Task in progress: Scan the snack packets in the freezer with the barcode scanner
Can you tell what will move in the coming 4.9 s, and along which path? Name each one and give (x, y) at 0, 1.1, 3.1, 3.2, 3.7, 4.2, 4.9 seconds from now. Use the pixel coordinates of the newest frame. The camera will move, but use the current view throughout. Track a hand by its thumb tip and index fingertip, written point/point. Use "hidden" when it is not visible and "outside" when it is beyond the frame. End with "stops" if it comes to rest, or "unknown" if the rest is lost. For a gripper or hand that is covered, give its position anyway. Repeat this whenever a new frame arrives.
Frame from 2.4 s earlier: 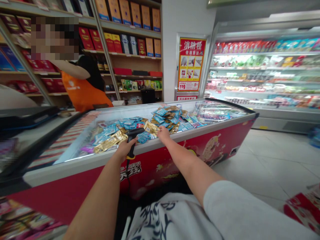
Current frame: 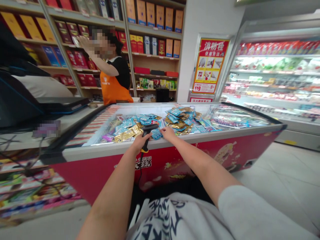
blue snack packet: (157, 134) (167, 126) hidden hidden hidden hidden hidden
right hand: (160, 130)/(161, 131) (169, 131)/(171, 127) (181, 124)/(180, 124) (181, 124)/(181, 125) (161, 130)/(161, 128) unknown

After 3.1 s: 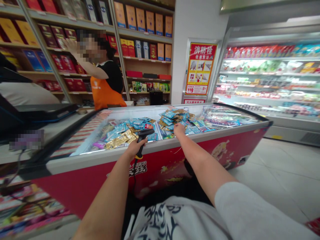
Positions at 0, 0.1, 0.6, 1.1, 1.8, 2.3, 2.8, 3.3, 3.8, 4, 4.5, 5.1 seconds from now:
black and yellow barcode scanner: (143, 137) (143, 137) (142, 136) (142, 136) (143, 136) (143, 137) (143, 136) (143, 137) (142, 137) (139, 136) (128, 137) (137, 137)
blue snack packet: hidden hidden hidden hidden (160, 131) (160, 131) (160, 131) (170, 127) hidden hidden hidden hidden
gold snack packet: hidden hidden hidden hidden hidden hidden hidden hidden hidden hidden (141, 136) (154, 131)
left hand: (148, 139)/(145, 145) (148, 140)/(145, 145) (146, 139)/(144, 144) (147, 139)/(144, 144) (147, 140)/(145, 145) (147, 140)/(145, 145) (147, 140)/(145, 145) (147, 140)/(145, 144) (146, 140)/(144, 144) (144, 138)/(142, 143) (133, 140)/(132, 146) (142, 140)/(139, 145)
right hand: (175, 126)/(174, 127) (175, 126)/(175, 127) (155, 134)/(155, 131) unknown

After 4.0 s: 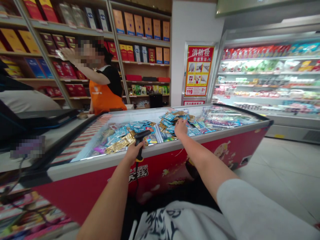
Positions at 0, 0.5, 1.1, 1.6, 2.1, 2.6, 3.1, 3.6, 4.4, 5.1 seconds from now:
black and yellow barcode scanner: (140, 139) (129, 141) (137, 140) (143, 141) (143, 141) (143, 141) (143, 141) (144, 141) (139, 140) (139, 140)
gold snack packet: hidden (142, 140) (154, 134) (158, 135) (158, 136) (162, 132) (170, 134) hidden hidden hidden
left hand: (145, 141)/(143, 146) (134, 144)/(132, 150) (142, 143)/(139, 148) (147, 143)/(144, 149) (147, 144)/(144, 150) (147, 144)/(144, 150) (147, 144)/(144, 149) (147, 144)/(145, 149) (143, 144)/(142, 149) (143, 143)/(142, 149)
right hand: (175, 124)/(176, 123) (138, 147)/(147, 139) (159, 139)/(159, 133) (163, 137)/(163, 134) (163, 137)/(162, 134) (166, 133)/(166, 131) (174, 133)/(175, 132) (177, 128)/(178, 125) unknown

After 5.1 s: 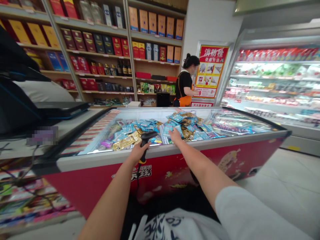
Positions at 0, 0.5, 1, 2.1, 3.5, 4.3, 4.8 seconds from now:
blue snack packet: (169, 131) (165, 131) (165, 131) (183, 134) hidden hidden hidden
right hand: (168, 132)/(169, 132) (166, 132)/(166, 134) (167, 133)/(166, 134) (186, 132)/(186, 131) unknown

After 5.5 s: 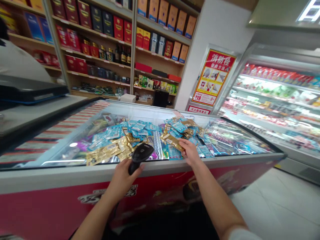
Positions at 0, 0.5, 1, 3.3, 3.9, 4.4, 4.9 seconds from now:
gold snack packet: (173, 141) (182, 145) hidden hidden hidden hidden hidden
right hand: (179, 142)/(178, 141) (188, 144)/(187, 145) (177, 146)/(178, 137) unknown

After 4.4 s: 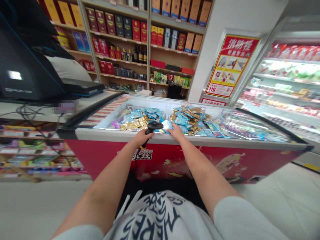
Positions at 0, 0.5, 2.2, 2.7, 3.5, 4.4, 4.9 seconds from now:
blue snack packet: hidden hidden hidden (160, 118) (167, 124) (166, 125) (178, 122)

